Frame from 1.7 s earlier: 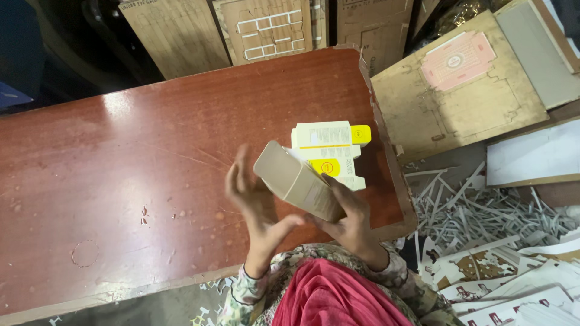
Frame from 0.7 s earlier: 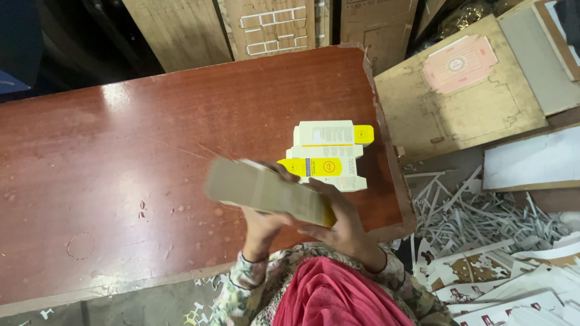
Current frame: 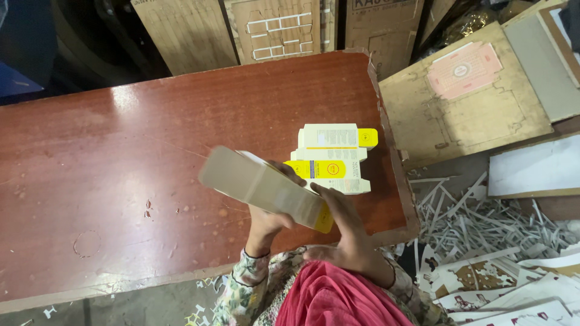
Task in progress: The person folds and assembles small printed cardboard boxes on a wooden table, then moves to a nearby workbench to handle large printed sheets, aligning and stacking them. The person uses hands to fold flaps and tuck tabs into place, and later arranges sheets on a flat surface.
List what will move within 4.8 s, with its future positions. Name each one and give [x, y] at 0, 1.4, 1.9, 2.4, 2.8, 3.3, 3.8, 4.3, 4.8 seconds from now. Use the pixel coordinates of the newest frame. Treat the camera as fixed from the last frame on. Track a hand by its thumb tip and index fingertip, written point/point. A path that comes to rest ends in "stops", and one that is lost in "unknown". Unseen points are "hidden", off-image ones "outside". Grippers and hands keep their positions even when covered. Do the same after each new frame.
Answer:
yellow and white printed carton: [269, 190] [327, 211] [327, 220] [331, 223] [345, 225] [343, 193] [343, 203] [331, 221] [332, 226]
left hand: [292, 227]/[284, 171] [339, 251]/[340, 195] [317, 263]/[349, 221] [300, 237]/[350, 228] [334, 234]/[370, 233] [368, 222]/[347, 168] [356, 243]/[352, 179] [311, 251]/[352, 219] [319, 245]/[356, 212]
right hand: [305, 249]/[323, 191] [325, 241]/[341, 186] [352, 207]/[345, 178] [350, 216]/[340, 190] [365, 213]/[363, 206] [351, 203]/[362, 179] [344, 223]/[348, 200] [360, 182]/[359, 154] [347, 201]/[342, 190]

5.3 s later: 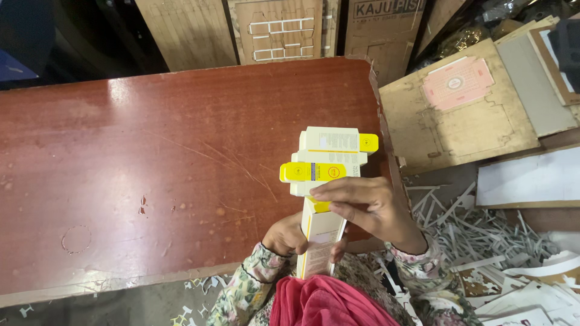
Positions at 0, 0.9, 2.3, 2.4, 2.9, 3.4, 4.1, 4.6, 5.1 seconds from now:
yellow and white printed carton: [320, 235] [310, 232] [310, 174] [312, 168] [321, 168] [331, 184] [290, 184] [289, 183] [307, 200]
left hand: [304, 262]/[339, 236] [295, 242]/[327, 224] [309, 237]/[286, 150] [288, 222]/[280, 154] [296, 194]/[302, 180] [281, 198]/[297, 189] [284, 208]/[302, 184] [308, 210]/[285, 169] [315, 226]/[306, 184]
right hand: [332, 207]/[320, 199] [327, 225]/[314, 193] [311, 200]/[317, 169] [314, 196]/[319, 171] [311, 201]/[299, 182] [308, 225]/[302, 198] [294, 247]/[282, 246] [301, 212]/[298, 189] [308, 222]/[309, 182]

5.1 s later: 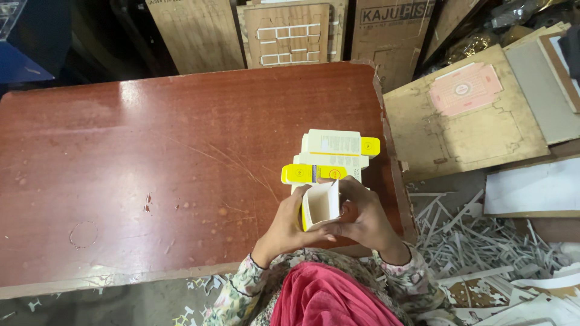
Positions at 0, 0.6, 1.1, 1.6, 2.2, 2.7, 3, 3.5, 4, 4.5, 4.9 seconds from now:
yellow and white printed carton: [321, 205] [331, 201] [323, 196] [313, 202] [289, 182] [286, 180] [278, 179] [295, 172] [345, 174] [324, 186] [320, 188]
left hand: [328, 231]/[320, 189] [323, 211]/[315, 183] [333, 228]/[316, 185] [329, 224]/[314, 182] [294, 174]/[297, 165] [285, 177]/[291, 162] [281, 201]/[286, 159] [326, 188]/[305, 166] [302, 200]/[324, 164] [301, 182]/[323, 169] [300, 187]/[318, 170]
right hand: [321, 228]/[324, 187] [356, 207]/[355, 176] [351, 188]/[344, 170] [327, 207]/[327, 177] [312, 228]/[325, 191] [311, 231]/[320, 192] [315, 225]/[319, 195] [316, 210]/[333, 173] [337, 217]/[328, 199] [351, 208]/[315, 215] [348, 200]/[312, 218]

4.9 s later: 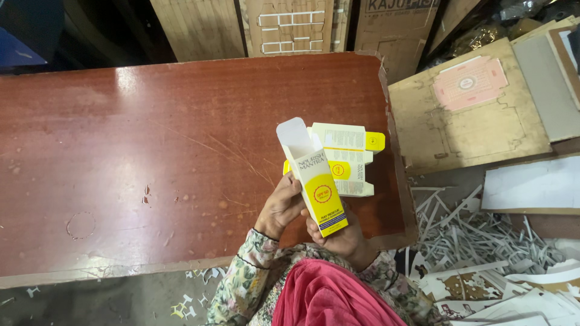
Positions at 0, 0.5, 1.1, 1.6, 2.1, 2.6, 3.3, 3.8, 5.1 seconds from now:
yellow and white printed carton: [316, 184] [310, 171] [310, 177] [297, 179] [268, 181] [285, 178] [300, 167] [335, 169] [333, 167]
left hand: [296, 181]/[315, 166] [293, 178]/[297, 147] [298, 178]/[271, 142] [269, 182]/[252, 159] [288, 234]/[293, 216] [272, 206]/[274, 192] [273, 205]/[275, 193] [304, 178]/[297, 175] [306, 159]/[293, 151]
right hand: [342, 198]/[305, 213] [332, 203]/[323, 185] [343, 192]/[334, 175] [340, 178]/[327, 175] [299, 217]/[291, 202] [341, 183]/[353, 149] [324, 201]/[323, 189] [384, 184]/[384, 178] [353, 151]/[365, 130]

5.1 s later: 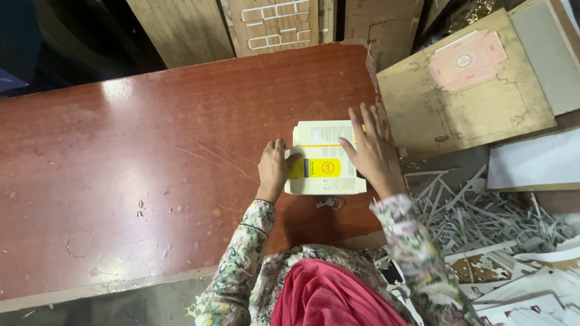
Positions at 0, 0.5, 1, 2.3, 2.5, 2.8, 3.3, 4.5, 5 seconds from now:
stack of flat printed carton blanks: [326, 161] [326, 161] [325, 161] [306, 149] [295, 142] [299, 144] [300, 144] [296, 144] [295, 149]
left hand: [298, 154]/[284, 147] [272, 151]/[268, 145] [304, 134]/[290, 142] [289, 170]/[272, 126] [289, 169]/[253, 119] [292, 174]/[266, 123] [290, 173]/[264, 123] [273, 172]/[254, 133] [267, 178]/[255, 134]
right hand: [344, 141]/[354, 118] [336, 135]/[347, 111] [373, 133]/[366, 135] [343, 151]/[342, 108] [333, 161]/[330, 108] [326, 174]/[331, 111] [324, 171]/[332, 109] [318, 161]/[329, 114] [315, 169]/[330, 126]

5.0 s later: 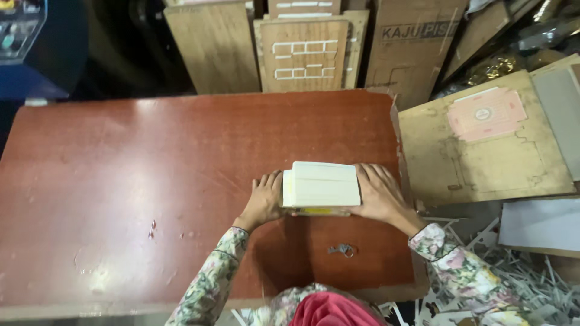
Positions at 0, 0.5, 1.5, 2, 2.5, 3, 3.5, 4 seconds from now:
stack of flat printed carton blanks: [322, 187] [337, 149] [327, 115] [327, 115] [327, 115] hidden hidden hidden
left hand: [293, 216]/[281, 173] [307, 157]/[308, 143] [210, 241]/[213, 237] [230, 309]/[229, 305] outside outside outside outside
right hand: [343, 207]/[356, 164] [362, 143]/[363, 136] [352, 202]/[360, 191] [291, 229]/[287, 213] [260, 240]/[250, 224] [226, 263]/[215, 249] [96, 276]/[76, 266] [60, 293]/[39, 281]

